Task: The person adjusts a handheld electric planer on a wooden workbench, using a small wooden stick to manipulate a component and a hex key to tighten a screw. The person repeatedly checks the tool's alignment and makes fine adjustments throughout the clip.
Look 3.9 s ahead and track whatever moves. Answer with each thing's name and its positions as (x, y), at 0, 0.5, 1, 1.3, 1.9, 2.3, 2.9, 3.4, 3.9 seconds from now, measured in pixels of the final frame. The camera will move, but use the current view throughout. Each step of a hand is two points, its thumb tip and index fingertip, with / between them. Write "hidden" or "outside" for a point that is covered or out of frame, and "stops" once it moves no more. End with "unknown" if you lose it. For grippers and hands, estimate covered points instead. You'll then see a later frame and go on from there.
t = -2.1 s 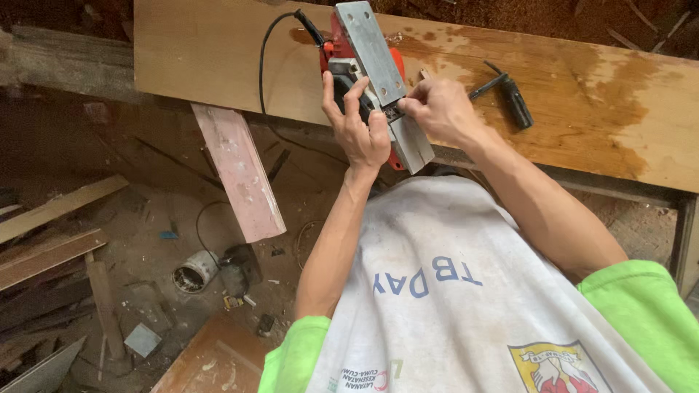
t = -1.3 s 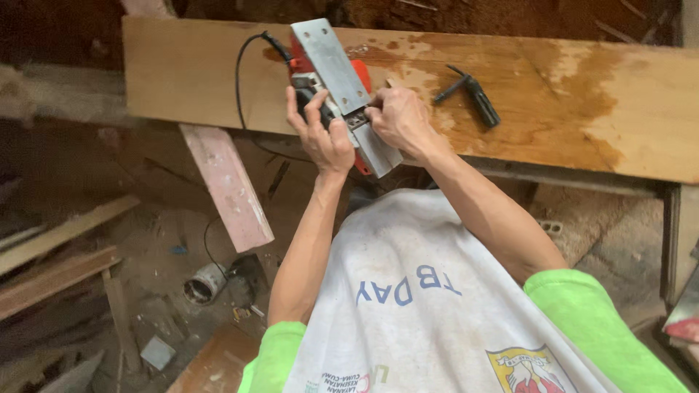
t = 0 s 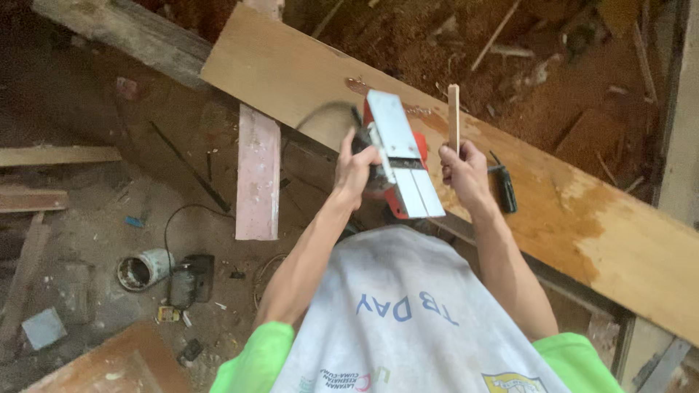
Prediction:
red electric planer: (398, 156) (359, 201) (396, 186) (382, 194) (386, 188) (392, 194) stops
small flat wooden stick: (454, 122) (413, 136) (451, 143) (448, 140) (436, 140) (430, 156) (419, 158) (402, 155) (406, 141)
left hand: (379, 154)/(352, 124) (311, 175)/(356, 183) (350, 154)/(347, 141) (347, 178)/(352, 170) (353, 177)/(355, 169) (356, 182)/(359, 173) stops
right hand: (445, 146)/(445, 146) (395, 169)/(400, 167) (424, 172)/(426, 165) (437, 156)/(443, 158) (431, 123)/(447, 114) (442, 132)/(440, 133) (423, 132)/(421, 132) (405, 135)/(406, 136) (425, 117)/(417, 121)

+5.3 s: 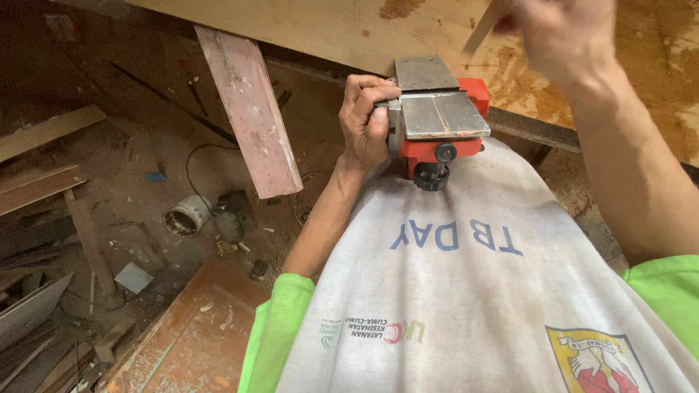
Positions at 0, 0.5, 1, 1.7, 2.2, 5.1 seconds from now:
small flat wooden stick: (486, 24) (461, 30) (423, 32) (425, 31) (422, 41) (431, 30)
right hand: outside (465, 16)/(462, 10) (421, 31)/(429, 28) (435, 10)/(430, 7) (425, 21)/(423, 21) (442, 21)/(437, 16)

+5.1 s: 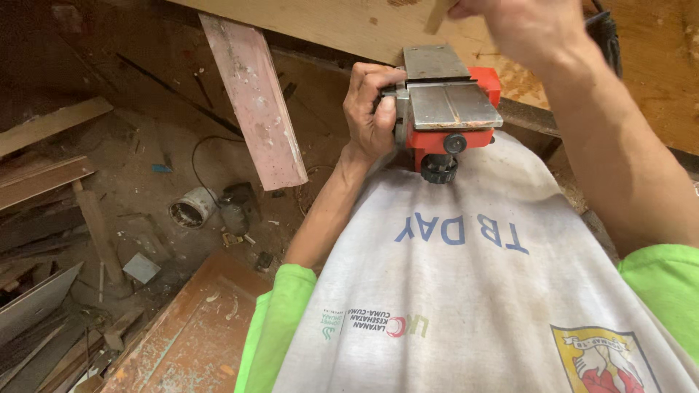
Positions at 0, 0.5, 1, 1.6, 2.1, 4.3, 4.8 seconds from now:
small flat wooden stick: (438, 15) (422, 37) (423, 32) (502, 31) (507, 33) (432, 25) (445, 20)
right hand: (449, 6)/(444, 1) (430, 18)/(422, 15) (429, 17)/(421, 7) outside/(510, 0) (516, 19)/(512, 9) (437, 8)/(433, 8) outside

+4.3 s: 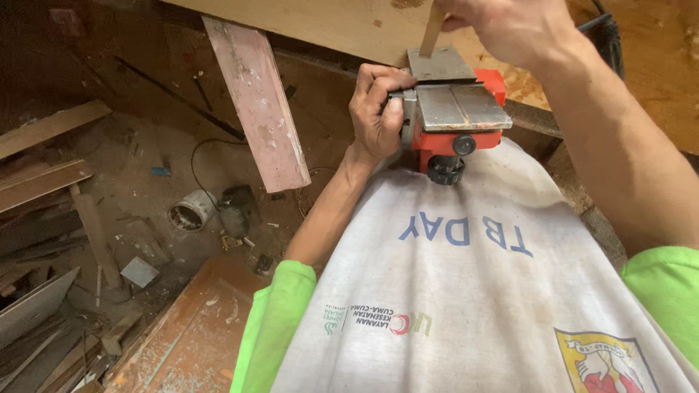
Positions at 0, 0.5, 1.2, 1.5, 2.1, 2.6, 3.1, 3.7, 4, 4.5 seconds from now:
small flat wooden stick: (434, 27) (446, 23) (436, 36) (427, 40) (431, 36) (441, 31) (429, 43) (430, 34) (454, 27) hidden
right hand: (439, 11)/(434, 11) outside (444, 2)/(434, 3) (429, 14)/(429, 16) (433, 8)/(429, 11) outside (433, 12)/(428, 10) (438, 14)/(431, 8) outside unknown

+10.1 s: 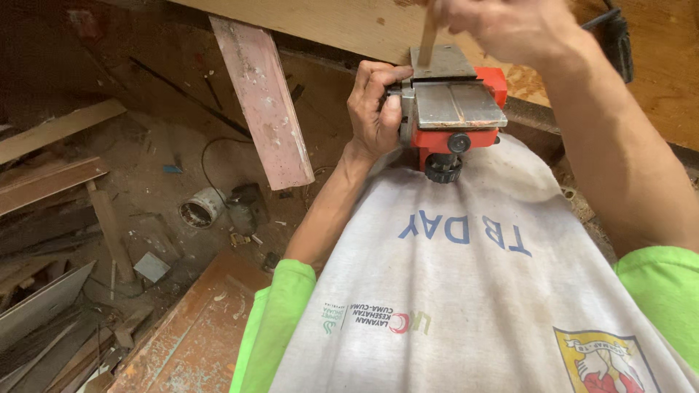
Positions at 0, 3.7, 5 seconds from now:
right hand: (455, 17)/(439, 19) (468, 19)/(464, 21) (433, 24)/(435, 30)

